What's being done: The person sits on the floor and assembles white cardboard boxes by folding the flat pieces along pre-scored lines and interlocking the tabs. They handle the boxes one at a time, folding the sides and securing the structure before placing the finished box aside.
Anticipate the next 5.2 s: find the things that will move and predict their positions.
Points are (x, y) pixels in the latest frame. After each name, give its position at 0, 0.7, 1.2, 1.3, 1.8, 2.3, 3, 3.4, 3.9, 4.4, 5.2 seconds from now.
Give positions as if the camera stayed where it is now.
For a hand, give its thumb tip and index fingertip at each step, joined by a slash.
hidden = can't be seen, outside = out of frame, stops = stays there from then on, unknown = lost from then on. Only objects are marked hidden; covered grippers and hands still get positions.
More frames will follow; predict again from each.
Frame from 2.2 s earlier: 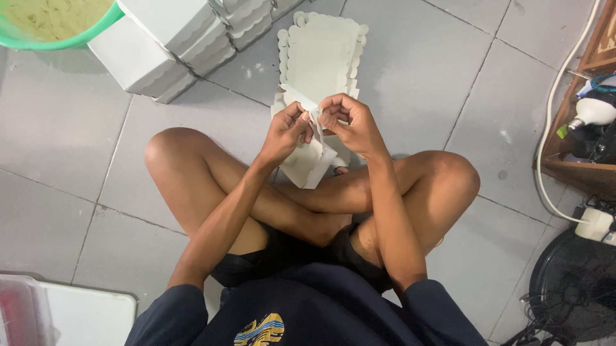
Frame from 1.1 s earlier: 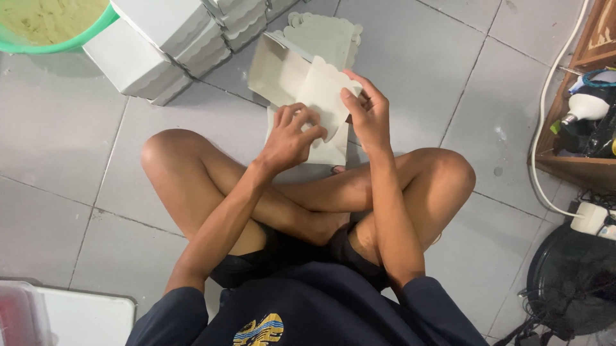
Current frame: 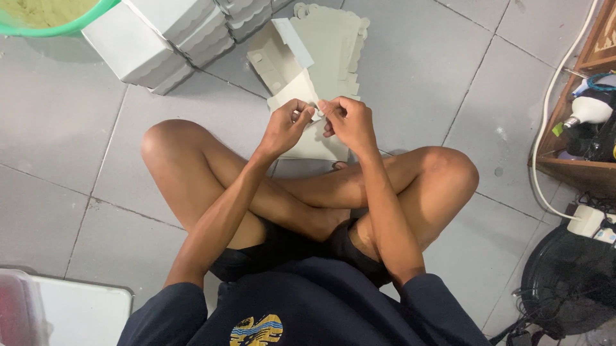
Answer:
white scalloped cardboard box: (287, 73) (291, 66) (297, 60) (299, 60) (312, 71) (298, 112) (313, 94) (315, 94) (308, 99) (307, 92) (314, 84)
left hand: (311, 108)/(309, 114) (310, 100)/(314, 113) (318, 114)/(314, 102) (320, 114)/(317, 102) (319, 114)/(305, 90) (279, 71)/(284, 72) (283, 95)/(288, 81) (277, 103)/(293, 101) (288, 83)/(286, 91) (294, 93)/(288, 85) (280, 95)/(282, 92)
right hand: (320, 101)/(324, 115) (313, 111)/(314, 113) (318, 112)/(320, 114) (317, 111)/(321, 114) (308, 123)/(317, 107) (319, 142)/(315, 86) (344, 99)/(336, 77) (345, 79)/(343, 79) (322, 94)/(334, 79) (318, 93)/(336, 73) (311, 91)/(345, 79)

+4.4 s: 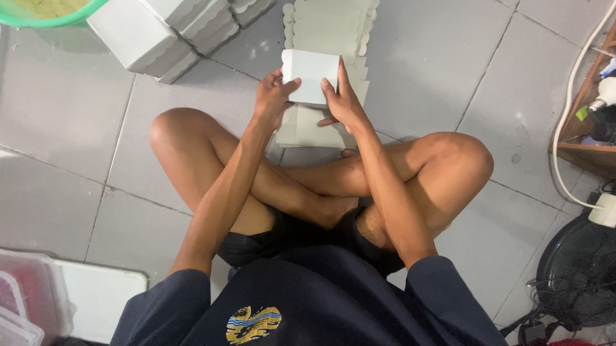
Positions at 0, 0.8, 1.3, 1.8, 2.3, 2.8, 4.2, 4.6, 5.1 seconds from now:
white scalloped cardboard box: (312, 77) (318, 69) (319, 69) (317, 70) (316, 67) (312, 68) (270, 68) (89, 42) (112, 13)
left hand: (299, 79)/(292, 70) (283, 81)/(286, 78) (295, 86)/(292, 77) (293, 93)/(295, 88) (300, 82)/(297, 85) (294, 94)/(293, 85) (249, 89)/(234, 67) (74, 71)/(55, 57) (93, 52)/(83, 52)
right hand: (322, 78)/(342, 56) (316, 76)/(352, 63) (326, 69)/(337, 64) (325, 74)/(349, 64) (332, 69)/(349, 62) (327, 75)/(332, 67) (316, 71)/(322, 66) (322, 78)/(323, 71) (331, 75)/(331, 74)

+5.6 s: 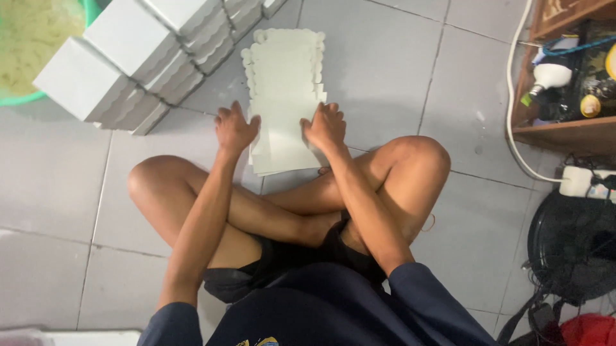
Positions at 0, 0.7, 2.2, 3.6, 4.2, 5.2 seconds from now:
white scalloped cardboard box blank: (286, 98) (283, 98) (290, 87) (283, 85) (278, 79) (264, 81)
left hand: (259, 121)/(235, 106) (263, 121)/(255, 112) (263, 102)/(262, 108) (298, 139)/(288, 111) (291, 125)/(286, 116) (275, 103)/(270, 98)
right hand: (301, 122)/(322, 106) (302, 126)/(320, 106) (330, 85)/(327, 79) (306, 116)/(303, 115) (305, 106)/(307, 103) (285, 119)/(289, 126)

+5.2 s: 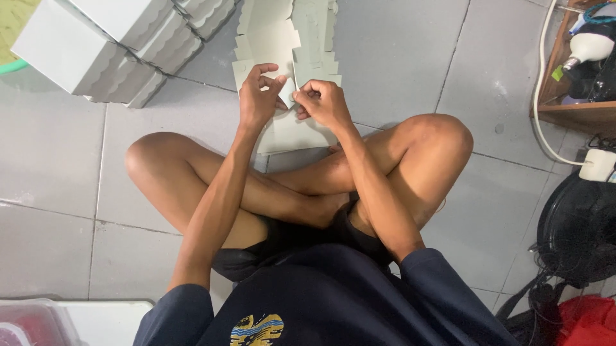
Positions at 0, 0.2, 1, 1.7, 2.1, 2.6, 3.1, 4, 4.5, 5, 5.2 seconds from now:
white scalloped cardboard box blank: (269, 50) (268, 51) (270, 47) (271, 48) (271, 47) (273, 47) (273, 48) (274, 51) (260, 82) (248, 108) (250, 99)
left hand: (281, 76)/(276, 69) (281, 76)/(275, 70) (292, 87)/(286, 68) (287, 83)/(282, 79) (287, 85)/(281, 78) (290, 84)/(286, 78) (288, 86)/(277, 72) (293, 93)/(296, 79) (308, 110)/(308, 98) (298, 108)/(303, 104) (273, 85)/(276, 77)
right hand: (293, 95)/(296, 103) (292, 97)/(295, 104) (298, 88)/(306, 98) (295, 92)/(300, 99) (294, 89)/(301, 96) (297, 89)/(302, 95) (296, 89)/(302, 95) (290, 95)/(301, 93) (313, 102)/(312, 92) (303, 81)/(305, 60) (289, 98)/(303, 83)

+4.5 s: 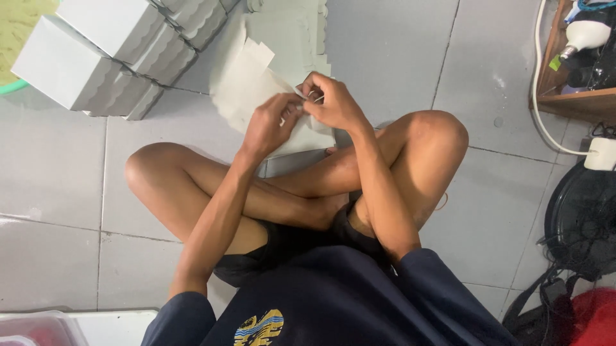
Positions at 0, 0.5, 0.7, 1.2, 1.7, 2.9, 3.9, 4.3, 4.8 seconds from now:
white scalloped cardboard box blank: (252, 86) (243, 113) (244, 104) (259, 97) (263, 100) (275, 80) (282, 69) (276, 70) (287, 70)
left hand: (302, 112)/(301, 100) (292, 111)/(297, 106) (266, 89)/(268, 81) (273, 86)/(274, 84) (280, 91)/(276, 89) (281, 119)/(296, 123) (252, 88)/(212, 84) (261, 108)/(227, 86) (267, 112)/(241, 68)
right hand: (306, 104)/(305, 94) (294, 84)/(296, 63) (282, 101)/(296, 85) (286, 85)/(289, 87) (288, 86)/(290, 86) (364, 47)/(330, 48) (299, 105)/(319, 47) (293, 102)/(300, 63) (307, 88)/(316, 66)

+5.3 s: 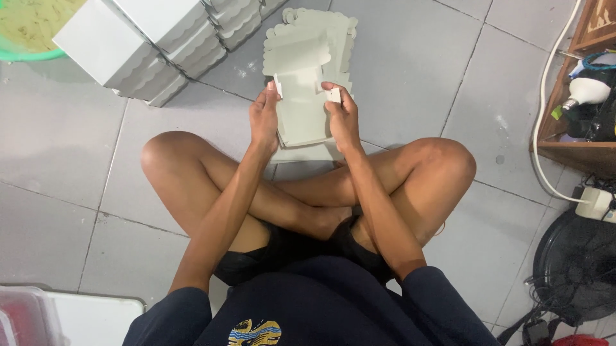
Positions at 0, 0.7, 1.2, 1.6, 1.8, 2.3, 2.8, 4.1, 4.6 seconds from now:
white scalloped cardboard box blank: (300, 88) (295, 96) (292, 83) (308, 90) (311, 84) (289, 80) (284, 79) (300, 85) (315, 103)
left hand: (270, 87)/(280, 92) (287, 89)/(281, 86) (297, 105)/(288, 87) (291, 105)/(283, 86) (297, 108)/(271, 107) (310, 104)/(307, 104) (298, 101)/(298, 101) (316, 123)/(310, 114) (285, 110)/(300, 127)
right hand: (329, 106)/(324, 85) (323, 108)/(311, 90) (324, 112)/(315, 92) (335, 112)/(330, 96) (336, 110)/(330, 96) (319, 103)/(314, 92) (310, 100)/(313, 110) (319, 92)/(320, 102) (392, 73)/(353, 64)

